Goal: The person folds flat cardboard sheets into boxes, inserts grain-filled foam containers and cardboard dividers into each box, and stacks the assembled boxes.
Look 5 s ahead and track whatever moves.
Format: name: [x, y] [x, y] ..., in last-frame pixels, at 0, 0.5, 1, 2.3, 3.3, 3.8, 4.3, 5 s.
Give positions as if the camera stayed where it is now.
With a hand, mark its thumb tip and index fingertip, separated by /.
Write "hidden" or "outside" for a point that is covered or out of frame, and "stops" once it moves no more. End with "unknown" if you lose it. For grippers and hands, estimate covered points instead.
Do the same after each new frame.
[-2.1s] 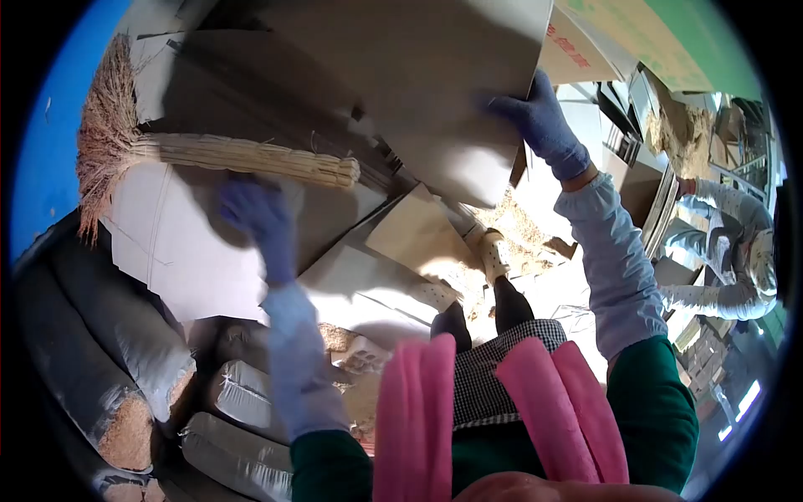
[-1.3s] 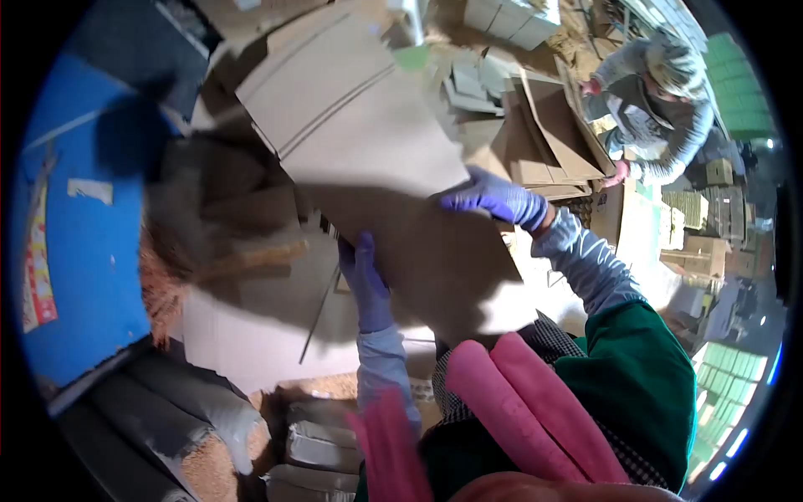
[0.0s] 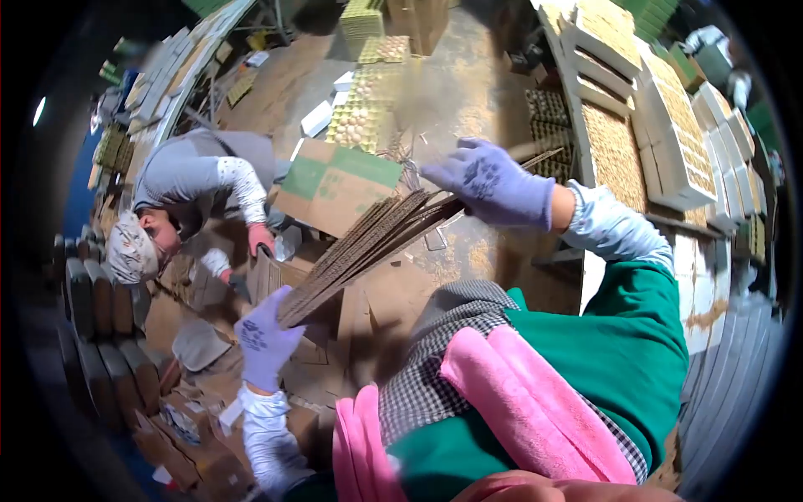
stack of flat brown cardboard sheets: [376, 238] [462, 317] [427, 355] [468, 354] [494, 225] [614, 132] hidden hidden
left hand: [304, 321]/[286, 289] [345, 385]/[344, 359] [388, 378]/[387, 332] [375, 389]/[375, 343] [421, 223]/[425, 215] [591, 70]/[579, 69] [457, 279]/[456, 284] [507, 399]/[507, 397]
right hand: [460, 195]/[431, 173] [555, 321]/[552, 308] [479, 319]/[418, 287] [531, 345]/[504, 311] [561, 245]/[534, 237] [649, 171]/[624, 154] [612, 48]/[601, 44] [414, 317]/[410, 305]

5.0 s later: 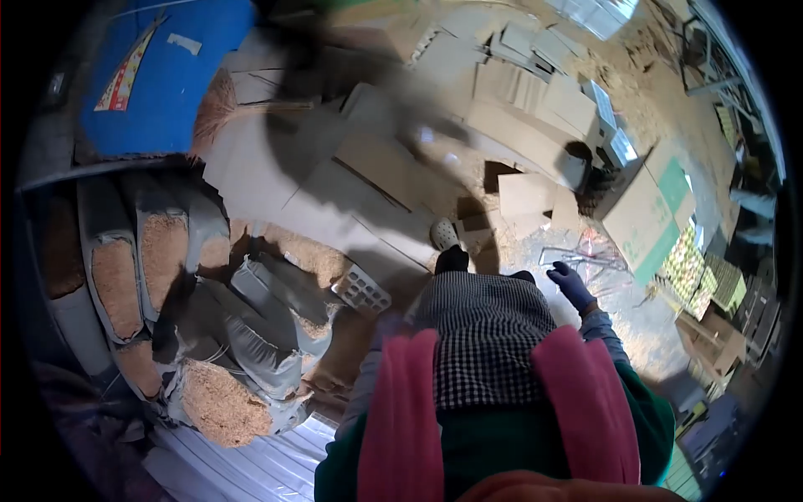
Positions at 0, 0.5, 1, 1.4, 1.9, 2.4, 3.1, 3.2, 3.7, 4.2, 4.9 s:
small stack of cardboard dividers: hidden hidden hidden [382, 122] [424, 165] [460, 182] [510, 229] [567, 261] [697, 422] outside hidden
long tan cardboard sheet: [383, 169] [383, 169] [383, 169] [383, 169] [389, 170] [380, 177] [466, 203] [522, 213] [736, 361] hidden outside
left hand: [393, 314]/[394, 312] [420, 298]/[407, 297] [365, 154]/[339, 141] [353, 152]/[331, 137] [355, 155]/[351, 142] [347, 161]/[346, 158] [420, 216]/[441, 193] [511, 245]/[525, 167] unknown
right hand: [548, 273]/[552, 264] [430, 165]/[435, 147] [356, 107]/[340, 95] [379, 118]/[381, 113] [440, 159]/[446, 154] [487, 183]/[489, 172] [525, 239]/[524, 221] [584, 275]/[588, 258] [682, 440]/[689, 443] outside outside

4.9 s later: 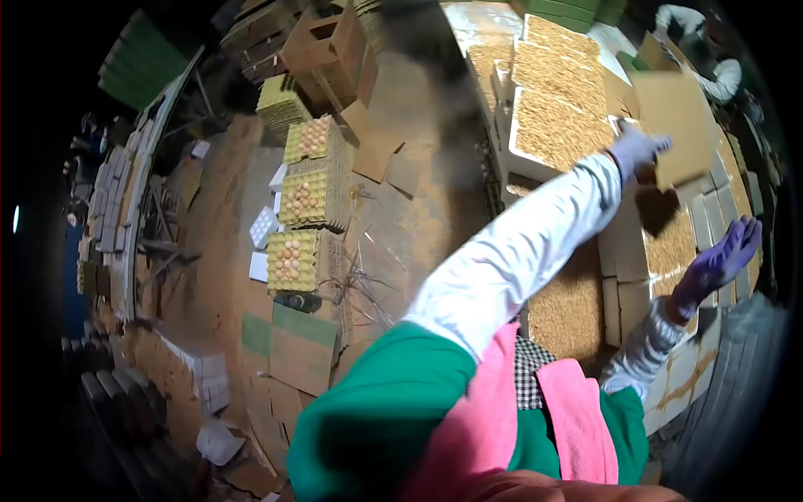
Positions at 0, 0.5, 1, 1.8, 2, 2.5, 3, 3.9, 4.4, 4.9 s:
creased brown cardboard divider: [358, 122] [358, 122] [358, 122] [358, 122] [358, 122] [363, 125] [362, 52] outside outside outside
folded brown cardboard divider: [376, 156] [376, 156] [376, 156] [376, 156] [378, 157] [378, 153] [361, 87] outside outside outside
left hand: [665, 136]/[635, 122] [410, 197]/[417, 198] [354, 185]/[347, 185] [363, 185]/[359, 187] [362, 186]/[359, 188] [361, 187]/[359, 188] [339, 100]/[327, 96] outside outside outside
right hand: [737, 236]/[752, 221] [449, 180]/[446, 177] [396, 146]/[407, 153] [379, 159]/[394, 165] [384, 162]/[396, 168] [385, 158]/[389, 162] [383, 84]/[387, 85] outside outside outside

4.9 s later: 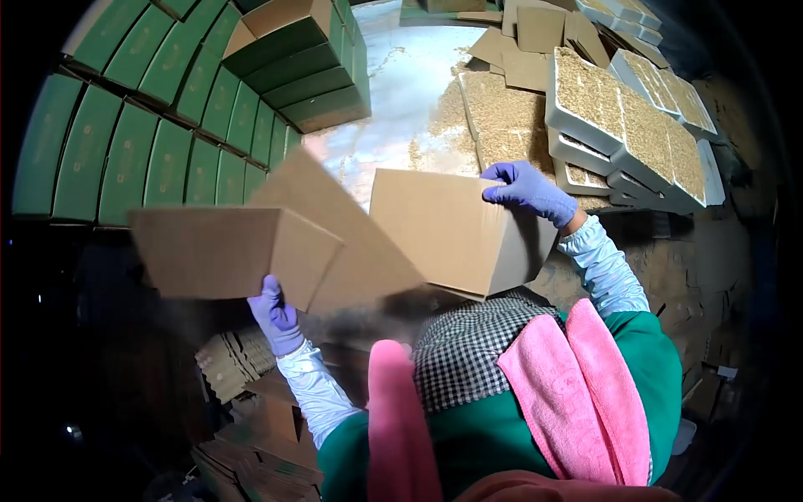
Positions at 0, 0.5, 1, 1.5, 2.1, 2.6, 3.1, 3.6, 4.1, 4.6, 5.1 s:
creased brown cardboard divider: [257, 245] [365, 195] [472, 242] [318, 135] [472, 149] outside [637, 62] [640, 98] hidden hidden hidden
folded brown cardboard divider: [458, 232] [514, 181] [544, 162] [544, 199] [554, 254] [637, 212] [666, 121] [653, 124] hidden hidden hidden
left hand: [266, 277]/[257, 257] [377, 215]/[385, 181] [438, 209]/[446, 197] [304, 183]/[314, 172] [406, 171]/[420, 159] [336, 39]/[362, 32] [614, 60]/[587, 37] [516, 151]/[508, 149] [405, 448]/[388, 434] [309, 393]/[308, 389] [240, 318]/[240, 320]
right hand: [484, 195]/[482, 189] [514, 124]/[519, 127] [505, 79]/[502, 87] [569, 176]/[554, 152] [562, 165]/[554, 142] [629, 174]/[623, 159] [703, 102]/[704, 100] [573, 146]/[548, 136] [417, 337]/[410, 324] [291, 288]/[295, 289] [302, 272]/[302, 260]

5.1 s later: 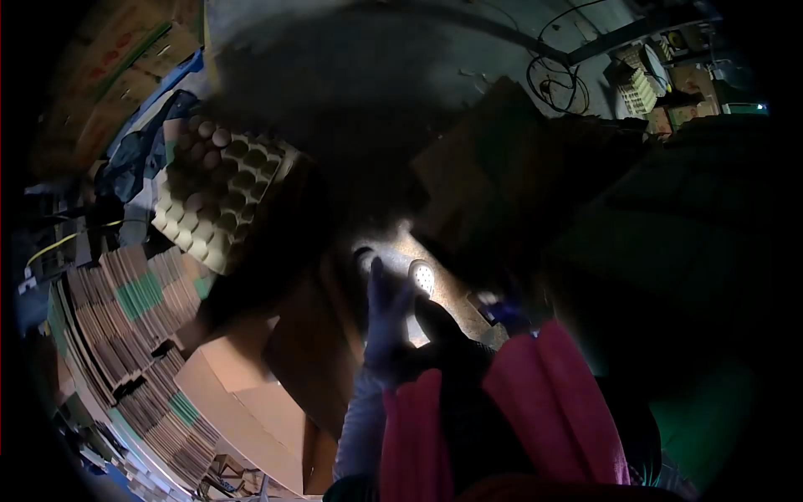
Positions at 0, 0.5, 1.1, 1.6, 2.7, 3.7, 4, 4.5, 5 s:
bundle of flattened green and brown boxes: [489, 169] [493, 139] [367, 118] [508, 136] [493, 85] [518, 155] [518, 166] [378, 220] [568, 485]
white plastic strap: hidden hidden hidden hidden [422, 60] [521, 164] [511, 161] hidden hidden
left hand: [407, 284]/[386, 258] [397, 187]/[383, 151] [291, 167]/[281, 145] [458, 123]/[463, 120] [382, 100]/[400, 112] [476, 131]/[474, 142] [472, 141]/[469, 160] [346, 322]/[358, 278] outside
right hand: [484, 285]/[494, 268] [476, 272]/[488, 254] [375, 223]/[395, 182] [504, 202]/[509, 209] [422, 183]/[465, 124] [527, 228]/[502, 227] [529, 239]/[515, 233] [483, 358]/[491, 313] outside

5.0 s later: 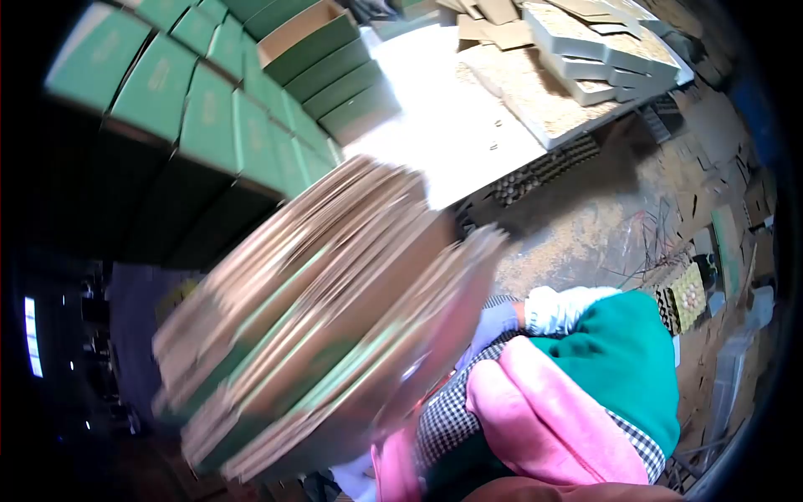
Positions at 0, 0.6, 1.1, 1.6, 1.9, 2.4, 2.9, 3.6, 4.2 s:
bundle of flattened green and brown boxes: [333, 320] [488, 209] [473, 156] [504, 151] [505, 149] [504, 155] [492, 148] [471, 137] [469, 164]
white plastic strap: hidden [457, 204] [394, 187] [412, 265] [426, 254] [426, 254] [426, 254] hidden hidden
small cardboard box of labels: hidden hidden [465, 233] [465, 233] [465, 233] [465, 233] [475, 236] [621, 196] [418, 70]
left hand: [352, 401]/[319, 365] [433, 200]/[436, 197] [462, 153]/[456, 131] [495, 160]/[497, 142] [498, 160]/[497, 142] [503, 165]/[501, 145] [503, 169]/[502, 152] [435, 154]/[416, 137] [417, 195]/[405, 193]
right hand: [466, 368]/[444, 362] [496, 262]/[491, 256] [449, 212]/[443, 218] [551, 315]/[552, 317] [511, 299]/[508, 301] [518, 264]/[514, 269] [479, 244]/[479, 249] [639, 223]/[637, 230] [451, 59]/[459, 71]

